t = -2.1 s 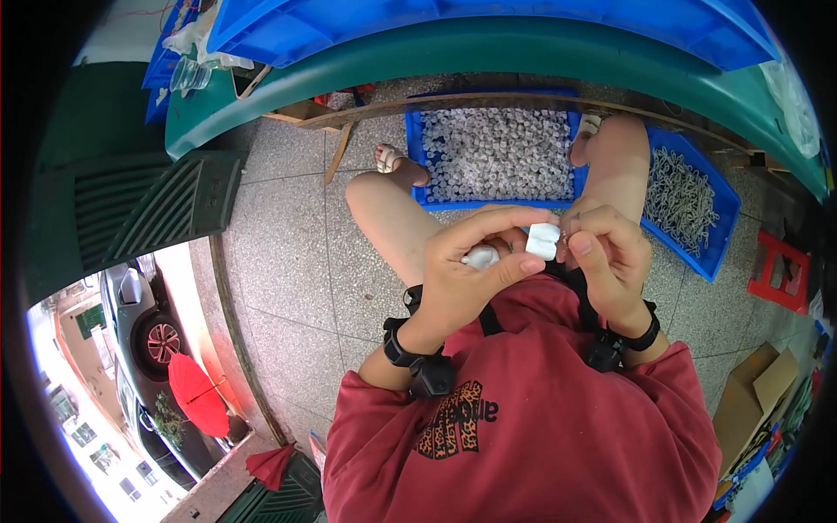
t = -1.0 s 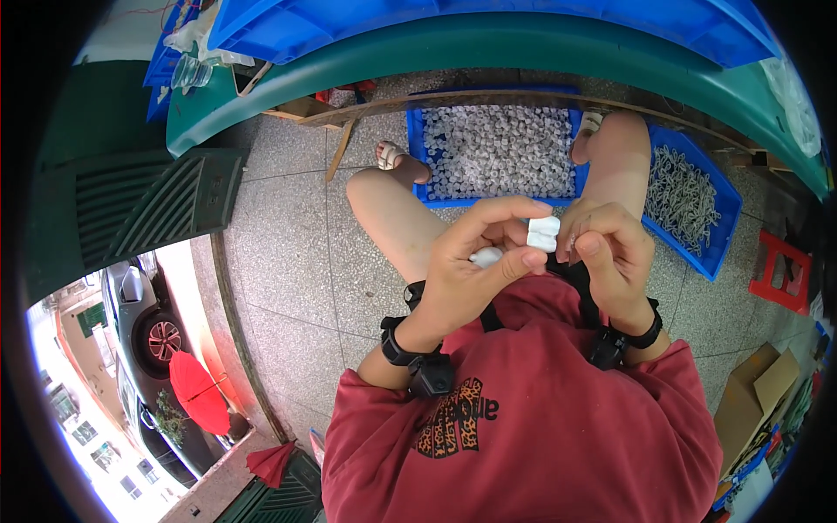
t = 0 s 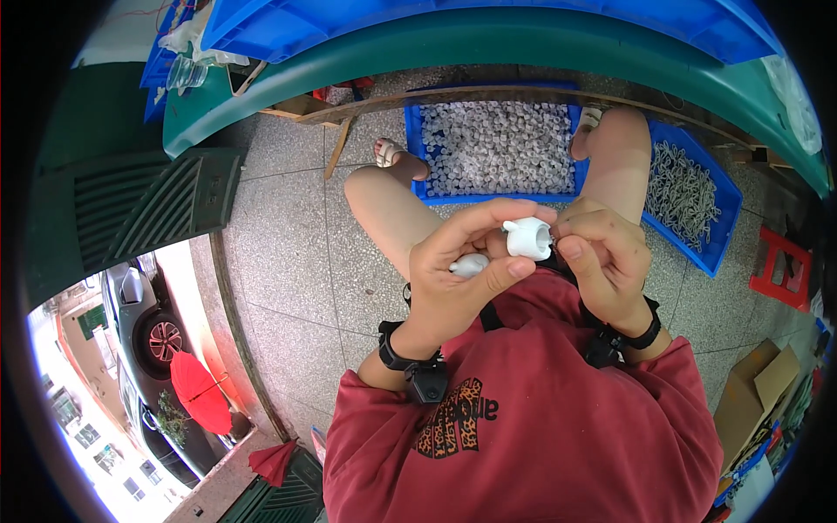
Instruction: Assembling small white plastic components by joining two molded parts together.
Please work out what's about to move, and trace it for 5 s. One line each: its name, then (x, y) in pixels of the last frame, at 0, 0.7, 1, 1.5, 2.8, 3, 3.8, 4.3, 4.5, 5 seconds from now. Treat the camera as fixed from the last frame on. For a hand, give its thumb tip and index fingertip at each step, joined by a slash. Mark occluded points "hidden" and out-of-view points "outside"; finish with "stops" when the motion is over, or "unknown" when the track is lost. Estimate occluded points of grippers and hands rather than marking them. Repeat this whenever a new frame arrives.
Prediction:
small metal blade: (555, 235) (583, 196) (560, 202) (558, 212) (556, 231) (555, 235) (642, 204) (676, 191) (670, 189) (645, 191)
white plastic part: (468, 264) (483, 171) (529, 209) (529, 230) (535, 239) (535, 244) hidden hidden hidden hidden
left hand: (531, 261)/(525, 205) (480, 162)/(490, 133) (535, 228)/(531, 174) (538, 257)/(529, 203) (535, 266)/(510, 199) (532, 271)/(511, 204) outside outside outside outside
right hand: (556, 245)/(556, 237) (583, 210)/(576, 212) (561, 216)/(555, 221) (560, 225)/(552, 225) (557, 242)/(555, 236) (555, 244)/(556, 237) (624, 197)/(617, 201) (674, 198)/(665, 206) (667, 201)/(661, 208) (647, 203)/(638, 212)

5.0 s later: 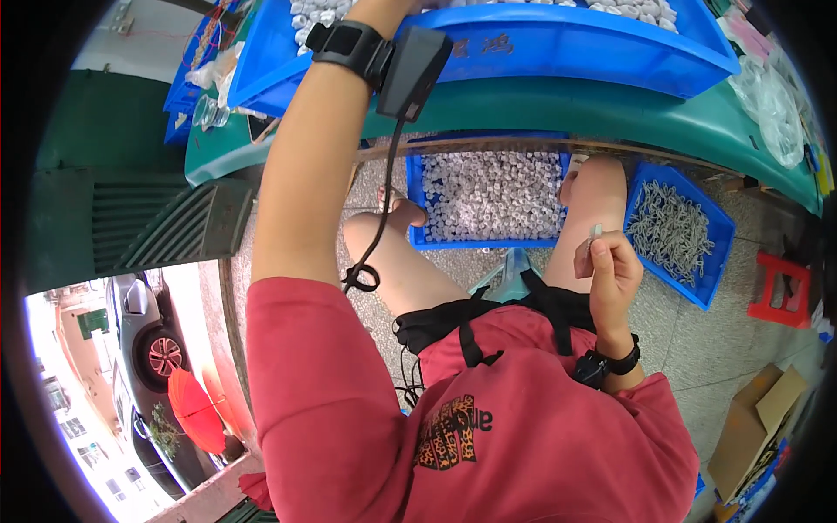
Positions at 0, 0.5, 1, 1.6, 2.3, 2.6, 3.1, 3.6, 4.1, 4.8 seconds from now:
small metal blade: (595, 234) (553, 233) (488, 242) (487, 247) (500, 263) (499, 270) (499, 262) (500, 254) (498, 257) (517, 232)
handful of white plastic parts: hidden (385, 145) (434, 262) (433, 271) (439, 266) (446, 270) (467, 298) (459, 278) (458, 280) (436, 240)
left hand: outside (364, 113)/(394, 85) (450, 260)/(462, 233) (455, 272)/(461, 242) (454, 263)/(465, 237) (446, 242)/(471, 243) (475, 269)/(498, 285) (488, 290)/(489, 256) (489, 292)/(487, 255) (473, 235)/(471, 212)
right hand: (596, 245)/(589, 253) (554, 245)/(547, 251) (491, 255)/(486, 256) (486, 260)/(485, 257) (492, 271)/(495, 260) (491, 277)/(495, 265) (494, 290)/(498, 279) (501, 263)/(499, 263) (499, 265)/(498, 263) (518, 244)/(515, 249)

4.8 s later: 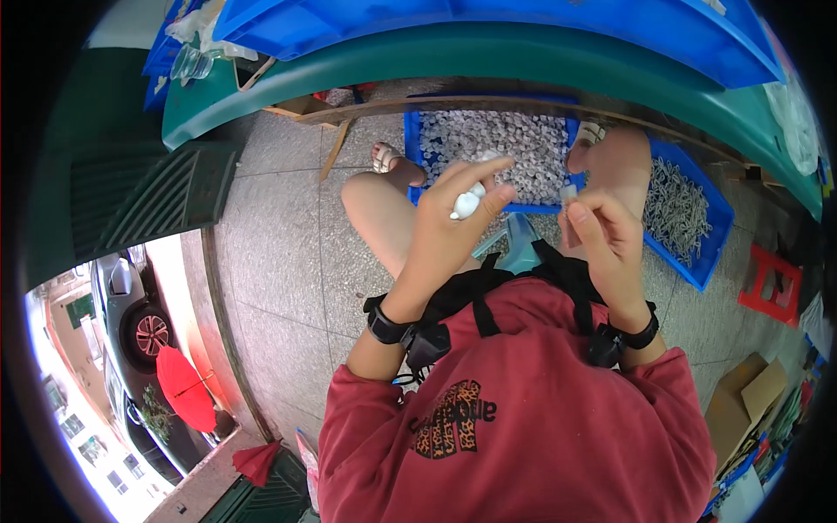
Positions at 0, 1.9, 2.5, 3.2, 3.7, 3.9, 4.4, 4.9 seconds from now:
small metal blade: (569, 199) (492, 182) (496, 191) (549, 206) (557, 215) (536, 236) (573, 240) (580, 235)
handful of white plastic parts: (468, 201) (439, 187) (446, 195) (502, 217) (511, 223) (518, 225) (529, 246) (509, 235)
left hand: (514, 198)/(510, 172) (479, 168)/(478, 174) (482, 176)/(481, 180) (540, 212)/(535, 212) (499, 185)/(529, 194) (508, 186)/(538, 193) (524, 215)/(554, 224) (533, 247)/(525, 205)
right hand: (571, 213)/(564, 217) (629, 339)/(622, 343) (624, 320)/(618, 328) (565, 217)/(557, 213) (564, 222)/(552, 227) (548, 243)/(541, 247) (581, 246)/(574, 252) (584, 240)/(573, 239)

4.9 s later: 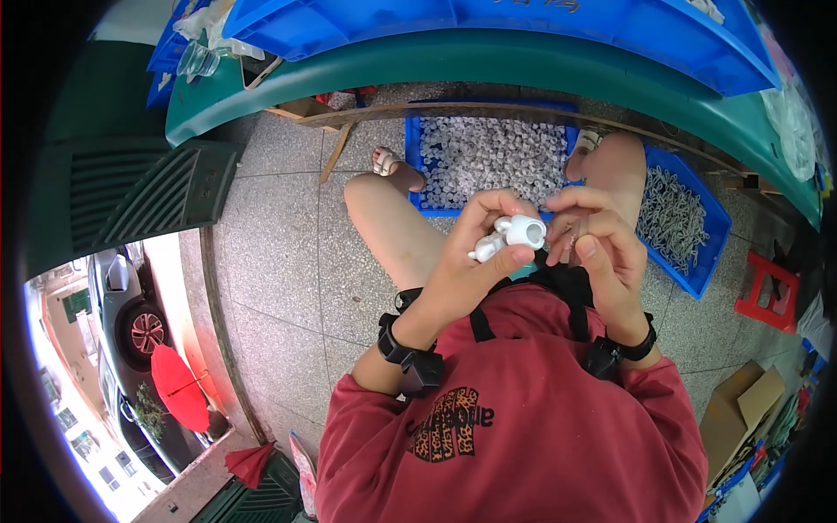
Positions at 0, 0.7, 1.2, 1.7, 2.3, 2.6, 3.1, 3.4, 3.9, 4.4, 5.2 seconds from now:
small metal blade: (575, 238) (553, 242) (547, 230) (546, 244) (577, 269) (604, 264) (557, 266) (554, 265) (547, 262) (547, 258) (544, 247)
handful of white plastic parts: (506, 238) (506, 254) (504, 249) (505, 250) (510, 248) (513, 256) (511, 267) (512, 267) (510, 263) stops
left hand: (529, 249)/(522, 209) (536, 276)/(521, 224) (531, 264)/(515, 218) (533, 267)/(516, 220) (525, 257)/(529, 222) (530, 265)/(542, 230) (537, 294)/(541, 241) (536, 294)/(538, 239) (534, 292)/(523, 233) (534, 288)/(525, 234) (509, 243)/(530, 239)
right hand: (580, 242)/(569, 242) (555, 249)/(554, 244) (550, 245)/(543, 244) (554, 248)/(544, 255) (559, 276)/(566, 265) (596, 268)/(586, 263) (557, 273)/(566, 268) (552, 277)/(559, 272) (551, 268)/(554, 260) (548, 266)/(552, 258) (553, 256)/(561, 249)

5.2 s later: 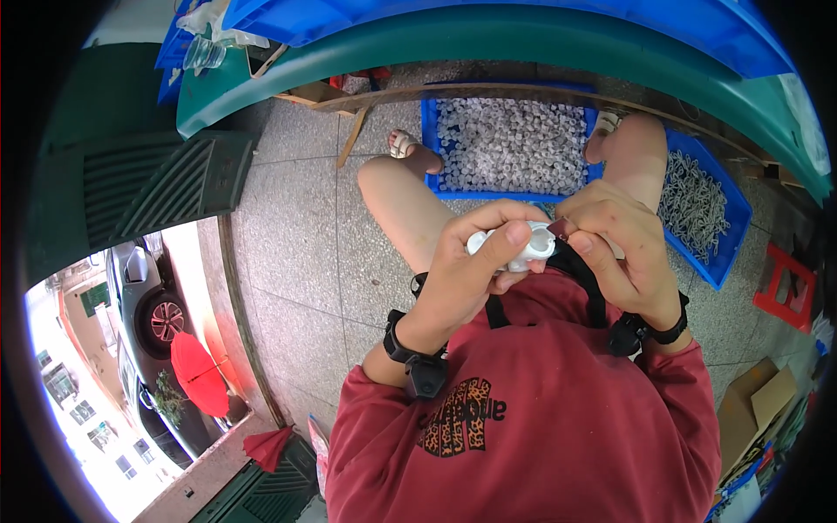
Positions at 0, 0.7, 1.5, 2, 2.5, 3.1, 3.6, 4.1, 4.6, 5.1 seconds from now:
small metal blade: (558, 229) (555, 228) (580, 242) (578, 230) (576, 227) (574, 207) (585, 189) (584, 180) (585, 171) (561, 205)
handful of white plastic parts: (515, 245) (512, 242) (517, 239) (517, 238) (520, 241) (515, 220) (497, 178) (541, 198) (528, 194) (518, 222)
left hand: (521, 224)/(544, 220) (536, 232)/(547, 222) (534, 235)/(547, 221) (558, 271)/(541, 214) (558, 274)/(539, 217) (551, 243)/(527, 185) (487, 138)/(503, 165) (558, 207)/(564, 176) (556, 197)/(550, 162) (536, 234)/(542, 196)
right hand: (568, 239)/(576, 231) (572, 243)/(575, 243) (581, 247)/(584, 246) (581, 247)/(580, 247) (578, 243)/(578, 243) (576, 231)/(570, 239) (594, 196)/(581, 207) (590, 192)/(579, 202) (593, 186)/(580, 201) (570, 222)/(563, 216)

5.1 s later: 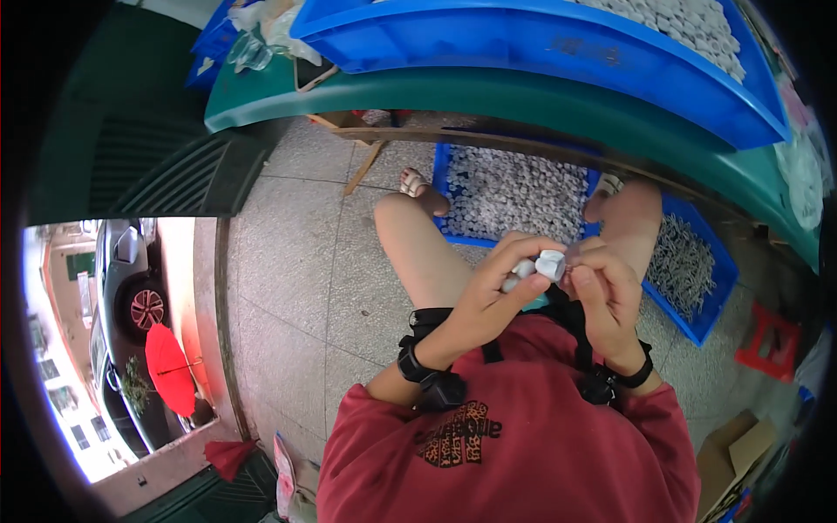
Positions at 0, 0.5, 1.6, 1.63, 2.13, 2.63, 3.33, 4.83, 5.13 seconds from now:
small metal blade: (572, 258) (574, 258) (577, 293) (577, 291) (577, 267) (572, 263) (566, 258) (588, 260) (588, 260)
handful of white plastic parts: (534, 269) (539, 274) (541, 277) (540, 278) (529, 284) (528, 287) (524, 278) (539, 276) hidden
left hand: (547, 281)/(556, 249) (554, 285)/(561, 251) (545, 266)/(566, 258) (543, 267)/(563, 255) (547, 299)/(554, 249) (545, 299)/(552, 249) (544, 289)/(547, 242) (563, 301)/(562, 251) unknown
right hand: (577, 272)/(572, 268) (575, 273)/(574, 270) (587, 297)/(582, 294) (591, 295)/(586, 290) (580, 280)/(577, 278) unknown

